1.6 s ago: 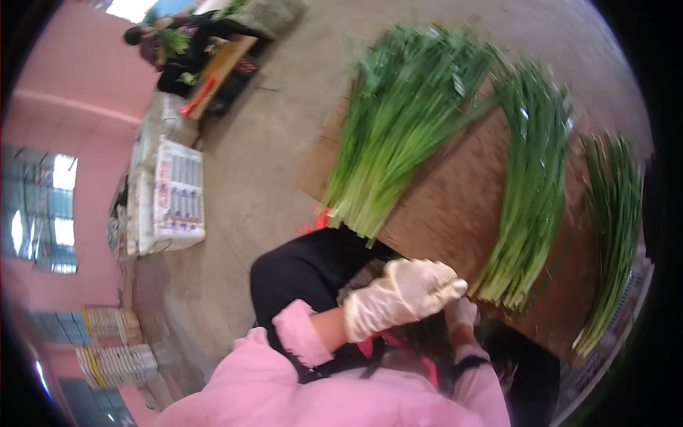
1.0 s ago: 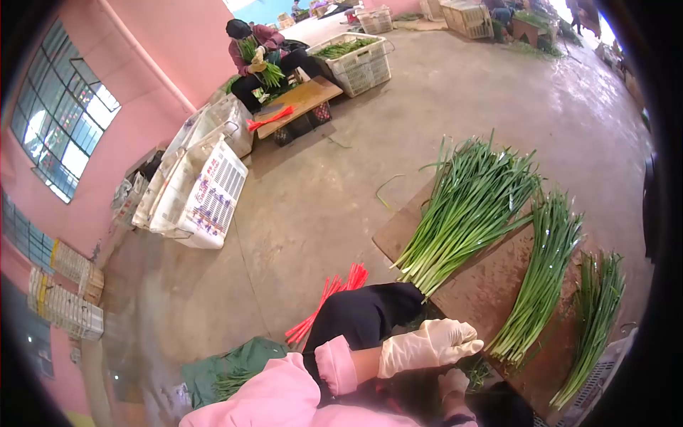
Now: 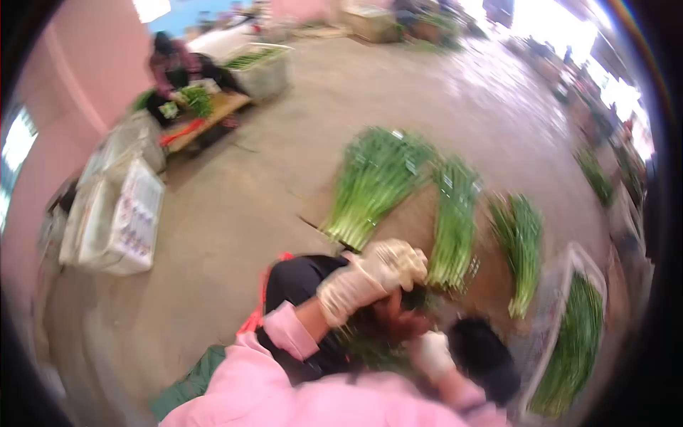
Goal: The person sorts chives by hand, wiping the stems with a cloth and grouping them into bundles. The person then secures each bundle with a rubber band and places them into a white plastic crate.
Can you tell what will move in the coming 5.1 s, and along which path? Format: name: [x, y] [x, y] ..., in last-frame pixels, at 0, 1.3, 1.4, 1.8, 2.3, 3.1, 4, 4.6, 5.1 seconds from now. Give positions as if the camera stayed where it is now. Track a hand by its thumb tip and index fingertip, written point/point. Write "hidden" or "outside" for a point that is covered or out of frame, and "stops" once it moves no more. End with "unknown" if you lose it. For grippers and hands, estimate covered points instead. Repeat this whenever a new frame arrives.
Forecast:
brown cloth: [400, 318] [488, 321] [486, 310] [450, 263] [458, 254] [446, 276] [467, 321] [461, 323] [465, 318]
large bunch of chives: [455, 222] [455, 222] [455, 222] [455, 222] [455, 222] [455, 222] [455, 222] [465, 210] [463, 203]
left hand: [417, 273]/[421, 274] [464, 207]/[468, 201] [462, 216]/[469, 212] [457, 236]/[469, 227] [457, 233]/[472, 228] [458, 236]/[467, 230] [462, 236]/[477, 231] [458, 263]/[451, 213] [457, 243]/[448, 210]
right hand: [408, 347]/[413, 348] [513, 292]/[517, 279] [507, 286]/[514, 270] [451, 286]/[447, 266] [454, 260]/[457, 250] [449, 272]/[451, 267] [450, 329]/[447, 322] [462, 315]/[464, 314] [469, 312]/[470, 309]

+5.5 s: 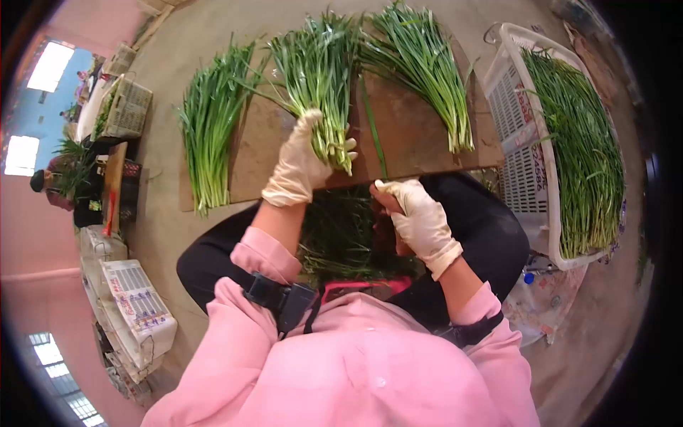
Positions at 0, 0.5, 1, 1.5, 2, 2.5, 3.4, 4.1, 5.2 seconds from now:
brown cloth: [387, 212] [396, 200] [338, 212] [347, 196] [306, 145] [351, 245] stops
large bunch of chives: [320, 88] [335, 92] stops
small handful of chives: hidden hidden hidden hidden hidden hidden [258, 123] [262, 144] [258, 178]
left hand: [317, 115]/[335, 115] [295, 114]/[296, 100] [325, 113]/[339, 99] [325, 111]/[338, 97] [314, 111]/[325, 95] [238, 123]/[238, 108] [306, 162]/[290, 168] [279, 193]/[296, 193] [263, 244]/[272, 243]
right hand: [384, 199]/[381, 192] [404, 176]/[397, 150] [338, 217]/[334, 209] [357, 203]/[347, 190] [315, 173]/[306, 162] [294, 185]/[284, 152] [296, 122]/[315, 126] [278, 232]/[291, 224] [331, 219]/[328, 185]

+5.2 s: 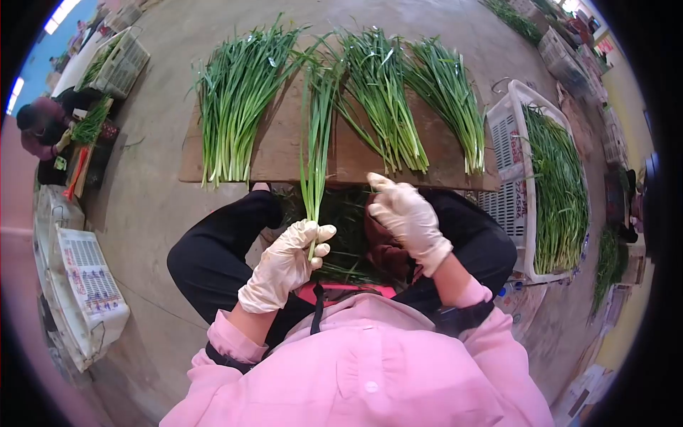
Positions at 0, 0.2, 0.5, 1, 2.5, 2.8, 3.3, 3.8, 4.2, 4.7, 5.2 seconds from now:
small handful of chives: [317, 155] [326, 157] [301, 158] [335, 159] [313, 125] [282, 129] [260, 94] [191, 109] hidden hidden hidden
left hand: [307, 224]/[316, 225] [314, 234]/[324, 233] [282, 236]/[292, 234] [348, 249]/[348, 250] [342, 149]/[320, 150] [332, 153]/[310, 143] [286, 112]/[280, 97] [199, 121]/[191, 111] [209, 122]/[200, 111] [211, 119]/[194, 108] [278, 119]/[268, 90]
right hand: [374, 210]/[375, 178] [320, 196]/[329, 170] [396, 164]/[386, 162] [338, 206]/[324, 218] [347, 206]/[343, 207] [335, 216]/[340, 217] [344, 224]/[352, 226] [346, 226]/[351, 231] [335, 218]/[342, 223] [341, 227]/[347, 231] [389, 252]/[386, 239]

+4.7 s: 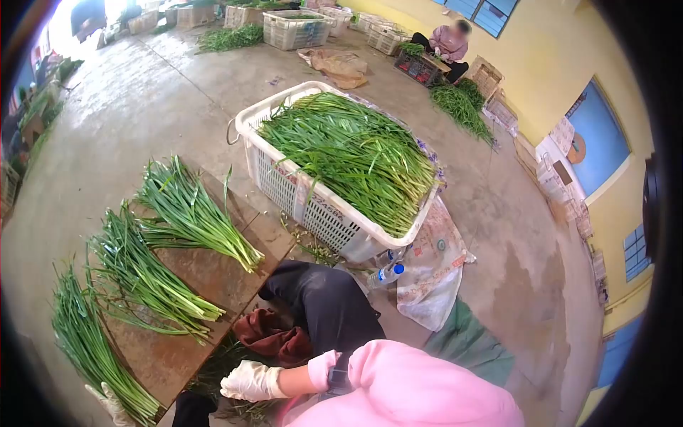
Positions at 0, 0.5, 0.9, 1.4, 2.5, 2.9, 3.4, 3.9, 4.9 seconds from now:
chive stalk: hidden hidden [154, 349] [151, 380] [158, 404] [137, 403] hidden hidden hidden
left hand: [102, 384]/[88, 382] [118, 399]/[97, 378] [194, 384]/[195, 377] [167, 375]/[179, 370] [158, 401]/[165, 387] [141, 398]/[149, 390] [110, 384]/[105, 382] [120, 379]/[109, 372] [171, 355]/[180, 357]
right hand: [227, 394]/[235, 390] [263, 388]/[253, 381] [202, 351]/[193, 344] [188, 380]/[193, 375] [259, 364]/[269, 353] [222, 401]/[235, 404] [229, 369]/[232, 369] [182, 314]/[182, 265] [195, 373]/[202, 363]

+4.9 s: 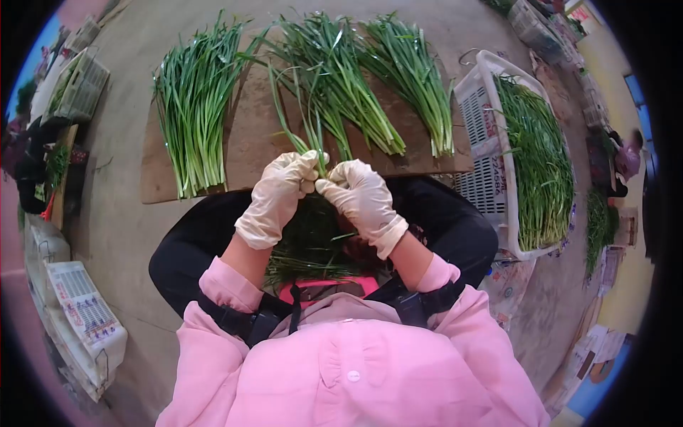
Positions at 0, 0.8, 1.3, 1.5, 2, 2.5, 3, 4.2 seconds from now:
few chive stalks: [304, 128] [266, 144] [296, 170] [291, 183] [280, 158] [274, 145] [179, 144] hidden
left hand: [311, 151]/[315, 160] [272, 145]/[283, 152] [304, 190]/[317, 192] [303, 195]/[314, 195] [295, 176]/[306, 155] [297, 168]/[312, 168] [186, 132]/[182, 128] [326, 179]/[339, 186]
right hand: [320, 184]/[333, 182] [350, 240]/[360, 242] [320, 217]/[319, 227] [326, 220]/[322, 232] [331, 247]/[329, 252] [307, 201]/[311, 208] [357, 210]/[353, 218] [339, 209]/[338, 212]

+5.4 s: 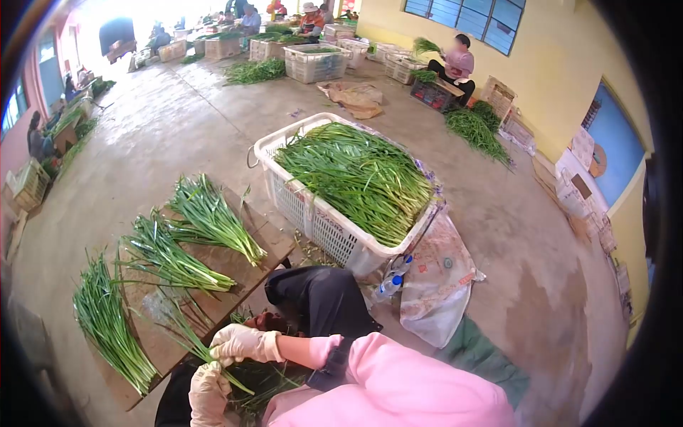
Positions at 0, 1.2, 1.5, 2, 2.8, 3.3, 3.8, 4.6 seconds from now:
large bunch of chives: [173, 258] [173, 258] [173, 258] [173, 258] [173, 258] [170, 267] [166, 280] [166, 280]
small handful of chives: [195, 344] [171, 342] [151, 343] [80, 340] hidden hidden hidden hidden
left hand: [212, 363]/[220, 368] [193, 352]/[202, 350] [175, 350]/[184, 347] [110, 355]/[104, 342] [117, 363]/[108, 360] [158, 333]/[155, 324] [179, 323]/[184, 318] [166, 334]/[175, 324]
right hand: [212, 354]/[211, 354] [217, 369]/[225, 364] [214, 370]/[220, 365] [225, 360]/[227, 362] [198, 315]/[180, 291] [199, 293]/[196, 260] [200, 289]/[196, 282] [201, 339]/[200, 341]

